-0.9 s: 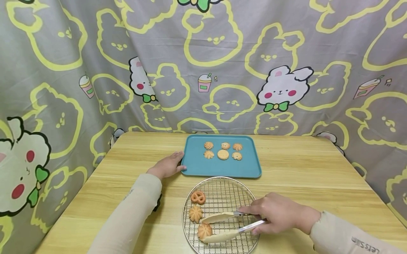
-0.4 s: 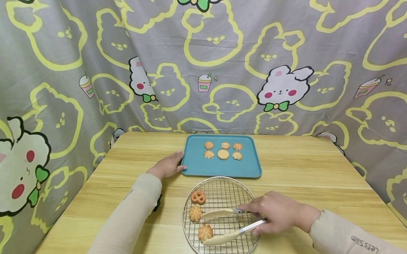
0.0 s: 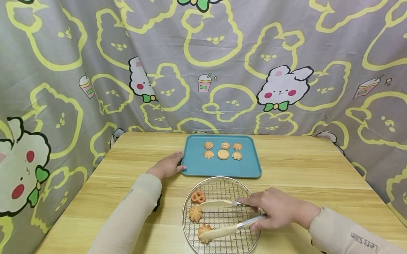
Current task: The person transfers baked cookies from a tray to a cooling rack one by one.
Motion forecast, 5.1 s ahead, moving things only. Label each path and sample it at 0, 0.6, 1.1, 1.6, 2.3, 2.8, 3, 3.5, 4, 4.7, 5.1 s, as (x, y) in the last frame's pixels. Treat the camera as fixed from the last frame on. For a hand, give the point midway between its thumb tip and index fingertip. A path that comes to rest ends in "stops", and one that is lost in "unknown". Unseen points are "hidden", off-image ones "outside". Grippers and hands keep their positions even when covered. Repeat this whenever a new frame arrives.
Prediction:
cream-tipped metal tongs: (235, 214) (236, 197) (237, 183) (240, 168) (247, 162) (251, 162) (251, 162) (252, 162) (252, 161) (255, 159) (256, 160)
right hand: (243, 215) (243, 198) (244, 184) (248, 170) (257, 166) (261, 166) (262, 166) (261, 166) (262, 167) (266, 166) (267, 166)

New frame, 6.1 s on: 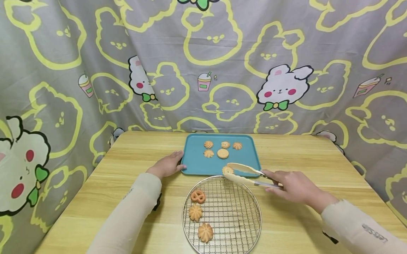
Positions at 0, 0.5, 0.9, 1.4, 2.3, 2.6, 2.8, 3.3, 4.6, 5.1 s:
cream-tipped metal tongs: (254, 177) (254, 188) (254, 195) (254, 207) (256, 221) (256, 222) (256, 222) (256, 219) (253, 184) (255, 169)
pale swirl ring cookie: (228, 171) (225, 183) (223, 193) (222, 209) (225, 231) stops
right hand: (265, 182) (263, 192) (263, 198) (263, 209) (265, 222) (265, 223) (265, 223) (265, 219) (262, 184) (263, 172)

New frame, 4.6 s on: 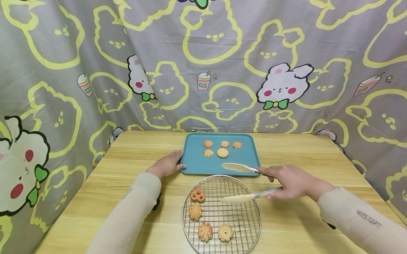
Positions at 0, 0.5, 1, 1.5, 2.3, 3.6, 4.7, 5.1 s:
cream-tipped metal tongs: (253, 183) (255, 169) (257, 160) (255, 150) (253, 150) (252, 151) (256, 152) (255, 157)
right hand: (262, 183) (263, 171) (265, 163) (264, 155) (261, 154) (259, 156) (267, 158) (265, 163)

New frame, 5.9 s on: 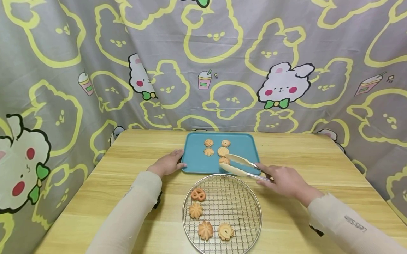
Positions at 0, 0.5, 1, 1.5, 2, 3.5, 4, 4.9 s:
cream-tipped metal tongs: (246, 169) (246, 176) (244, 186) (243, 193) (243, 200) (243, 196) (242, 185) (242, 167)
golden flower-shaped cookie: (224, 161) (219, 170) (216, 183) (215, 193) (214, 202) (215, 207) stops
right hand: (257, 174) (255, 182) (253, 190) (253, 197) (251, 202) (251, 197) (250, 187) (249, 170)

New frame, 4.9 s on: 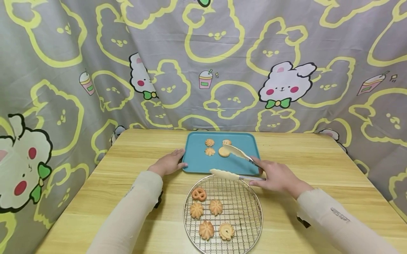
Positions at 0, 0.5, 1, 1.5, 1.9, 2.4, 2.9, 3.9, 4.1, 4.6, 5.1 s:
cream-tipped metal tongs: (244, 167) (242, 162) (242, 160) (241, 160) (241, 160) (242, 160) (247, 157) (262, 165) (264, 168) (269, 176) (270, 187)
round flat biscuit: (224, 152) (224, 152) (224, 152) (224, 152) (224, 152) (224, 152) (228, 148) (238, 156) (239, 159) (241, 168) (240, 182)
right hand: (251, 170) (250, 166) (250, 164) (249, 163) (249, 163) (249, 163) (256, 162) (272, 171) (274, 174) (279, 181) (281, 192)

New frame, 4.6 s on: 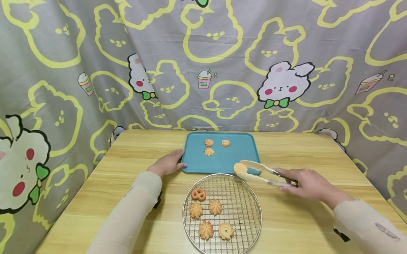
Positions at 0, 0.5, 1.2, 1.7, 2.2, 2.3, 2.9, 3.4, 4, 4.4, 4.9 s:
cream-tipped metal tongs: (268, 176) (269, 187) (273, 201) (275, 210) (278, 212) (278, 212) (279, 210) (277, 203) (270, 189) (265, 181) (259, 171)
round flat biscuit: (240, 168) (239, 182) (240, 201) (241, 212) (244, 218) stops
right hand: (278, 181) (280, 191) (283, 205) (285, 212) (288, 213) (289, 214) (288, 211) (285, 204) (278, 191) (274, 183) (267, 173)

